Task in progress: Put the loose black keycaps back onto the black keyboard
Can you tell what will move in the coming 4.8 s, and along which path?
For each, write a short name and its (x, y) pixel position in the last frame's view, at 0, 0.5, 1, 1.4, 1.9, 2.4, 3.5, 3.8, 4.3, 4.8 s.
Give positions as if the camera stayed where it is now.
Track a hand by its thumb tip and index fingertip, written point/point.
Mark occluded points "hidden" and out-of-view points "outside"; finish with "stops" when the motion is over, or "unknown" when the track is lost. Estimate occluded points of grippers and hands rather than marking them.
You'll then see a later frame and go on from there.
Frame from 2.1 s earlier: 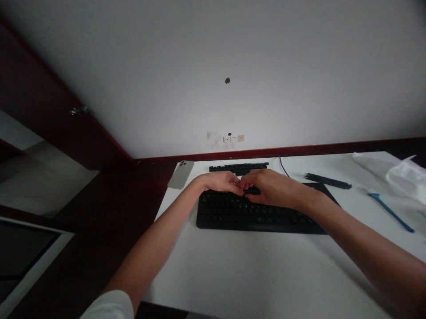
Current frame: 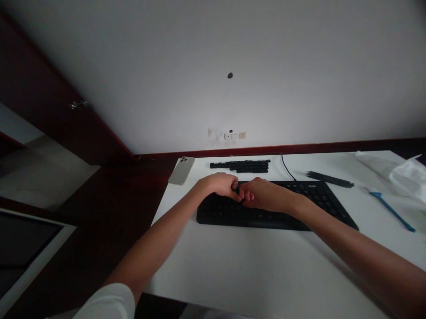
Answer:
right hand: (249, 203)/(244, 204) (248, 203)/(246, 204) (248, 203)/(248, 203) (248, 204)/(247, 203) (248, 204)/(246, 203) (241, 198)/(240, 188) (238, 201)/(237, 185) (238, 201)/(237, 185) (251, 175)/(240, 168) (246, 176)/(240, 175)

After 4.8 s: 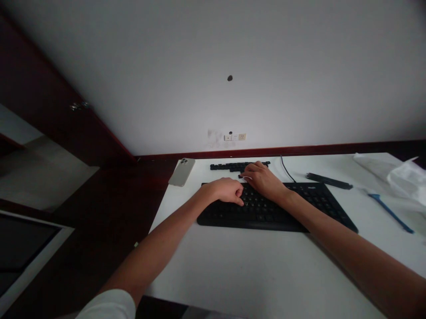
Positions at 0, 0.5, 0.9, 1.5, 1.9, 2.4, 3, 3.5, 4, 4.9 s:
black keycap: (242, 176) (247, 179) (248, 179) (245, 178) (248, 177) (244, 202) (245, 202) hidden hidden hidden
left hand: (242, 206)/(236, 200) (242, 206)/(236, 200) (243, 205)/(235, 199) (244, 204)/(235, 199) (242, 205)/(234, 201) (241, 199)/(234, 196) (239, 196)/(235, 196) (240, 196)/(239, 196) stops
right hand: (246, 178)/(240, 177) (250, 178)/(249, 180) (251, 177)/(249, 179) (249, 179)/(242, 178) (249, 178)/(245, 175) (247, 205)/(244, 201) (247, 207)/(247, 204) (244, 204)/(244, 197) (248, 205)/(245, 195) (252, 170)/(246, 170)

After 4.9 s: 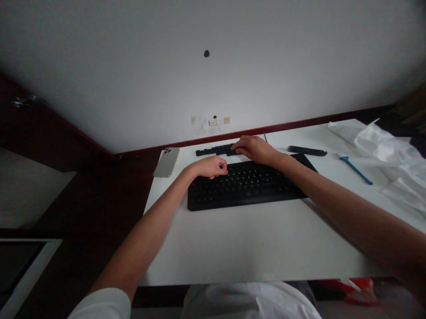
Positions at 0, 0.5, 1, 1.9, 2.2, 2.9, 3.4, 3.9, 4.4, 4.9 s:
black keycap: (232, 152) (229, 155) (233, 159) (236, 176) (237, 182) (238, 181) (240, 182) hidden hidden hidden
right hand: (236, 150)/(231, 151) (234, 156)/(228, 156) (237, 159)/(236, 161) (241, 178)/(236, 177) (241, 183)/(237, 182) (244, 183)/(240, 184) (242, 181)/(241, 182) (242, 182)/(240, 181) (243, 180)/(242, 177) unknown

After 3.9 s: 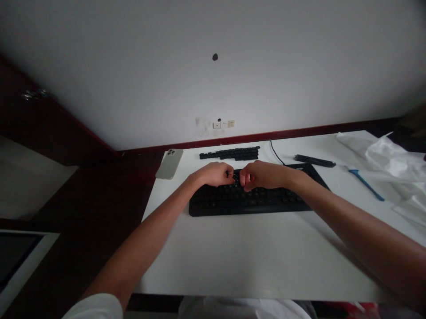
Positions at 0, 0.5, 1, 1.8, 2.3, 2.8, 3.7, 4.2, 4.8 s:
black keycap: hidden hidden hidden hidden (239, 158) (238, 159) (238, 161) (251, 185) (248, 186)

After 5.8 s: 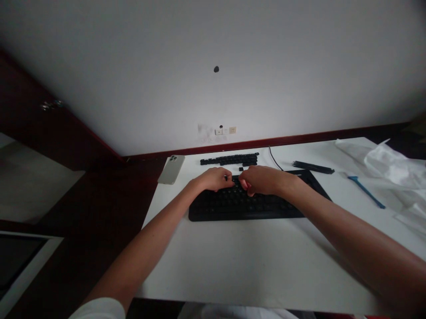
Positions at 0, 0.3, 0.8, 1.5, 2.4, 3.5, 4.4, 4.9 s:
black keycap: (241, 168) (241, 168) (241, 168) (240, 168) (255, 189) (252, 192) (253, 192) hidden
right hand: (253, 191)/(250, 193) (249, 190)/(244, 191) (251, 194)/(249, 188) (244, 169)/(237, 166) (261, 191)/(252, 190) (262, 193)/(254, 195) (261, 192)/(254, 195) (262, 191)/(254, 191)

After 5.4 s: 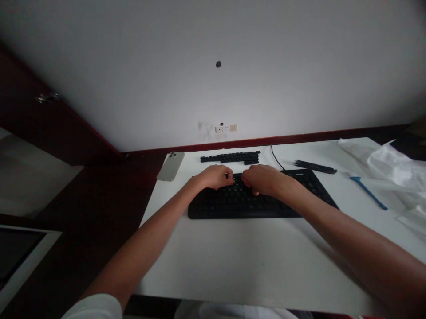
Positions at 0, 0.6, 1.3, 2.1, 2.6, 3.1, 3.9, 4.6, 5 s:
black keycap: hidden (247, 163) (245, 168) (252, 168) (254, 181) (254, 183) (260, 190) hidden hidden
right hand: (259, 188)/(251, 187) (258, 167)/(252, 165) (249, 168)/(244, 170) (256, 167)/(256, 170) (259, 183)/(256, 184) (260, 185)/(256, 184) (267, 193)/(261, 193) (266, 192)/(260, 189) (268, 192)/(264, 191)

